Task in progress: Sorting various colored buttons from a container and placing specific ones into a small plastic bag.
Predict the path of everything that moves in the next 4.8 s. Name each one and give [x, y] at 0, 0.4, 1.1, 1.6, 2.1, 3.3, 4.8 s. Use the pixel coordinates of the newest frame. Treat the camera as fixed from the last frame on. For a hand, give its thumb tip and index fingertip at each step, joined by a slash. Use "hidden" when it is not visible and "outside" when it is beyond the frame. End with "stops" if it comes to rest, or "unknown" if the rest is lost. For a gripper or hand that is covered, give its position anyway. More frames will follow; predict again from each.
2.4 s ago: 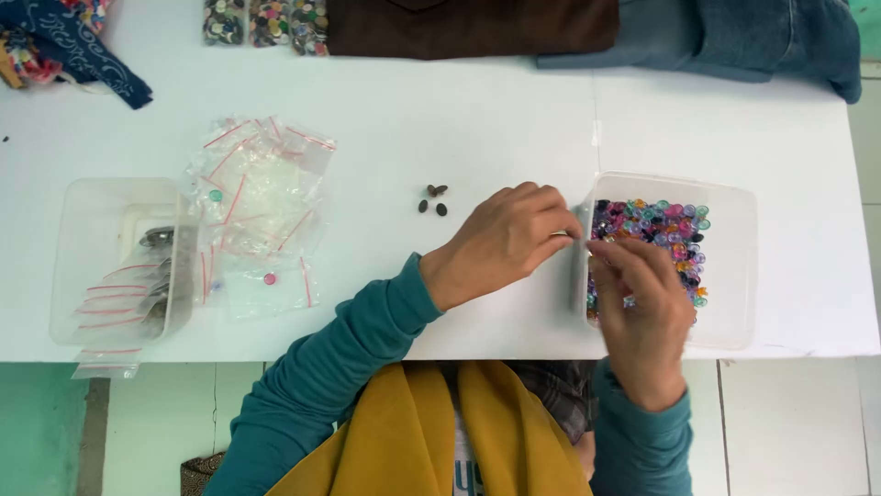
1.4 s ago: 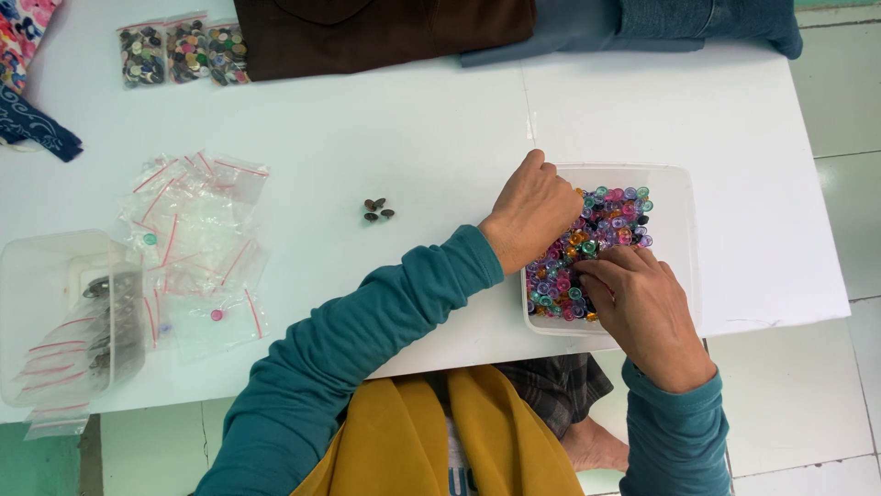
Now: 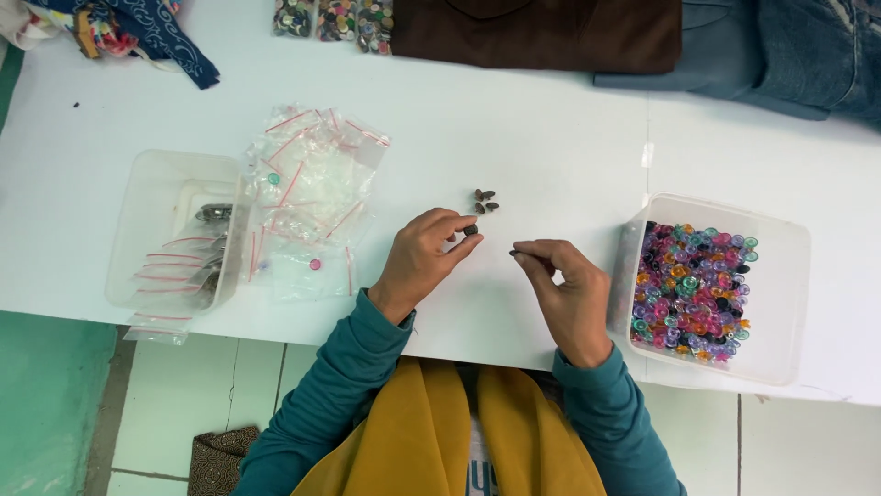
dark metal button: [513, 252] [490, 230] stops
dark metal button: hidden hidden hidden hidden hidden [684, 247] [478, 256]
left hand: [479, 237]/[476, 220] [476, 235]/[473, 222] [489, 230]/[484, 218] [642, 257]/[631, 270] [642, 258]/[645, 265] [688, 258]/[705, 252] [471, 260]/[469, 251]
right hand: [522, 253]/[519, 247] [496, 232]/[490, 225] [506, 240]/[504, 225] [722, 305]/[724, 288] [716, 312]/[715, 297] [706, 286]/[699, 270] [511, 257]/[512, 254]

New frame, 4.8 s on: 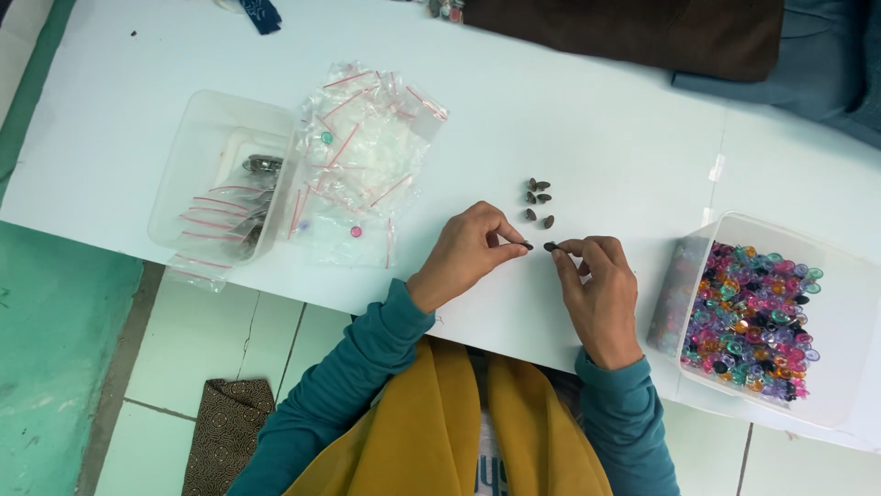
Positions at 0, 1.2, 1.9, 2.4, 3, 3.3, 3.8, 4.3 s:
dark metal button: [527, 247] [529, 227] stops
dark metal button: [549, 247] hidden [570, 242] stops
left hand: [520, 250]/[519, 241] [661, 307]/[659, 297] [705, 366]/[668, 358] [728, 298]/[719, 296] [722, 361]/[680, 343] [725, 289]/[727, 298] [722, 375]/[679, 356] [737, 292]/[753, 286]
right hand: [562, 253]/[563, 250] [677, 341]/[679, 316] [742, 372]/[717, 351] [835, 335]/[791, 326] [767, 338]/[732, 322] [852, 338]/[809, 311] [761, 346]/[730, 362] [865, 338]/[808, 315]

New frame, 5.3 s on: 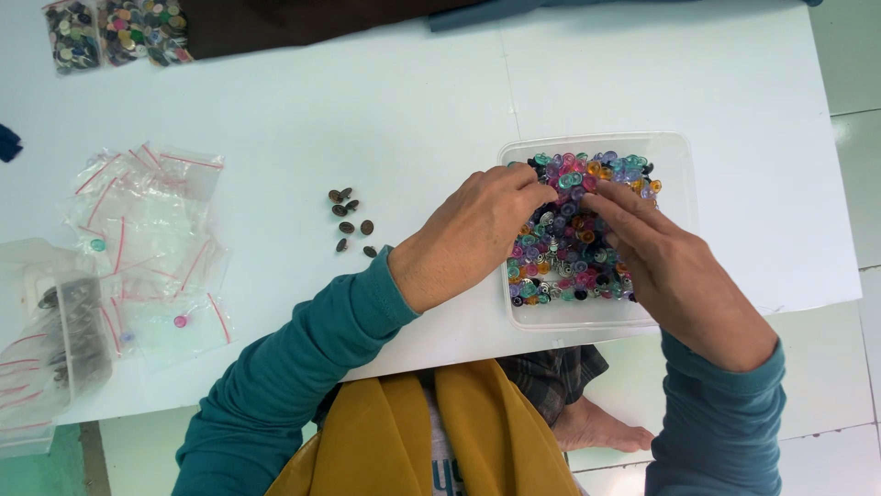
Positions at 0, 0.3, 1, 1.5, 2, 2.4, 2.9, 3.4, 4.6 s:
dark metal button: hidden hidden hidden hidden hidden [573, 272] [435, 284] [331, 292] hidden
dark metal button: hidden hidden hidden [622, 227] [620, 226] [630, 230] [506, 271] [361, 287] [352, 277]
left hand: [509, 223]/[553, 197] [512, 219]/[549, 201] [519, 225]/[546, 233] [571, 258]/[576, 269] [571, 250]/[572, 265] [579, 283]/[570, 269] [429, 283]/[442, 272] [329, 296]/[325, 288] [166, 375]/[158, 371]
right hand: [614, 245]/[584, 197] [613, 278]/[613, 280] [590, 249]/[593, 239] [630, 231]/[634, 226] [629, 232]/[633, 229] [633, 234]/[640, 232] [508, 282]/[514, 273] [367, 293]/[370, 288] [204, 317]/[191, 309]

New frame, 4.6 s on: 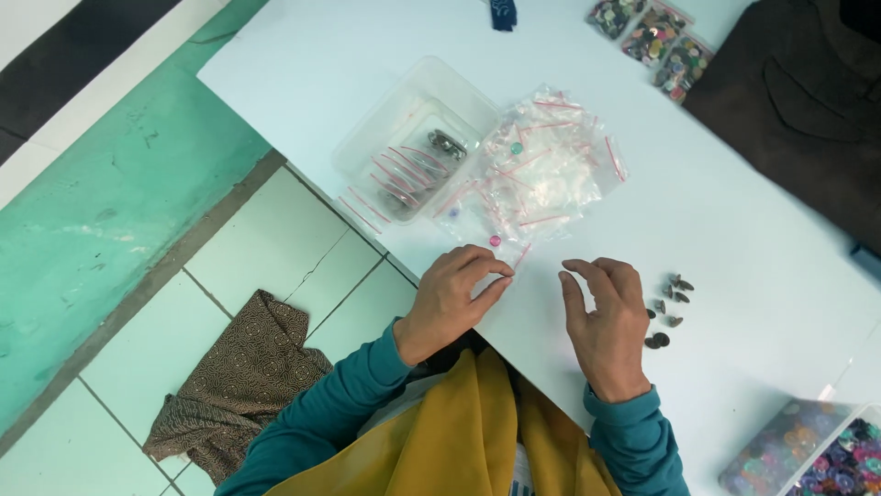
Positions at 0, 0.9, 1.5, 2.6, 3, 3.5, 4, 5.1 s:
small clear zip bag: [507, 265] [529, 252] [677, 297] [676, 289] [667, 272] stops
dark metal button: [676, 280] [676, 280] hidden hidden hidden [695, 271] hidden hidden
left hand: [506, 279]/[509, 273] [531, 245]/[534, 275] [654, 287]/[649, 287] [681, 331]/[714, 276] [681, 315]/[710, 260] [675, 313]/[701, 257] stops
right hand: [570, 273]/[572, 261] [550, 289]/[549, 277] [681, 324]/[706, 307] [729, 313]/[735, 302] [674, 279]/[681, 274] [703, 276]/[709, 267] [708, 286]/[715, 279] [709, 287]/[723, 279]

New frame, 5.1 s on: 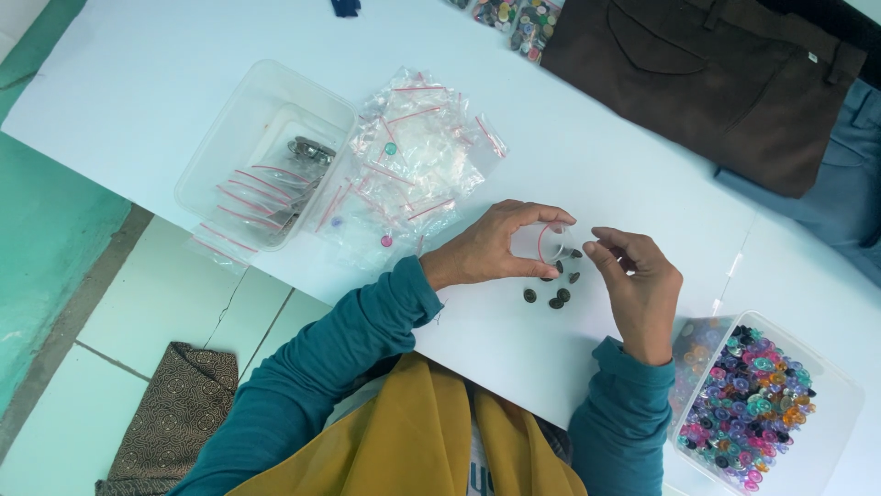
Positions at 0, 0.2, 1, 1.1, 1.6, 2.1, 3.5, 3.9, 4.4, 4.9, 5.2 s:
dark metal button: [559, 266] [559, 266] [559, 266] [559, 266] [559, 266] [559, 266] [585, 252] [572, 254] hidden hidden hidden
dark metal button: [563, 295] [563, 295] [563, 295] [563, 295] [563, 295] [563, 295] [563, 295] [563, 295] [566, 293] [579, 270] [582, 257]
right hand: [589, 243]/[600, 233] [567, 260]/[576, 241] [592, 244]/[589, 230] [587, 246]/[585, 232] [583, 248]/[581, 233] [583, 264]/[587, 250] [580, 253]/[580, 238] [575, 257]/[576, 242] [565, 283]/[578, 264] [580, 276]/[581, 263] [581, 260]/[586, 246]

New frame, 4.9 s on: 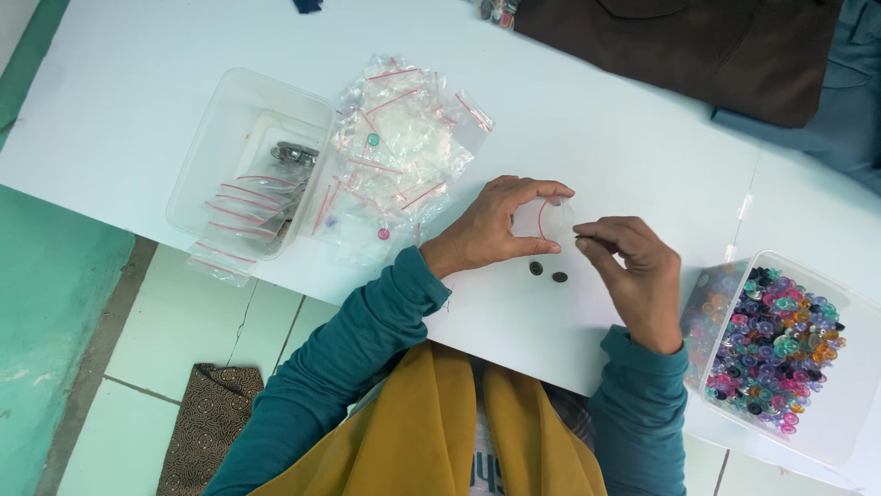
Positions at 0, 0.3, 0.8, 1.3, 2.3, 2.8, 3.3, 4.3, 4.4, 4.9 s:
small clear zip bag: [544, 220] [544, 220] [542, 221] [544, 220] [543, 223] [545, 223] [546, 223] [553, 221] [561, 215] [579, 209]
dark metal button: [535, 267] [535, 267] [535, 267] [535, 267] [584, 243] [590, 240] [570, 227] hidden hidden hidden
left hand: [561, 253]/[568, 189] [560, 255]/[568, 191] [559, 256]/[568, 194] [558, 255]/[566, 194] [560, 258]/[569, 196] [560, 257]/[569, 196] [561, 258]/[571, 197] [545, 243]/[565, 194] [542, 239]/[562, 191] [558, 251]/[569, 194]
right hand: [579, 241]/[578, 228] [578, 224]/[581, 209] [573, 230]/[577, 213] [599, 222]/[598, 212] [579, 245]/[586, 233] [573, 238]/[582, 218] [571, 231]/[580, 212] [578, 229]/[575, 215] [583, 226]/[615, 171] [572, 220]/[577, 215]

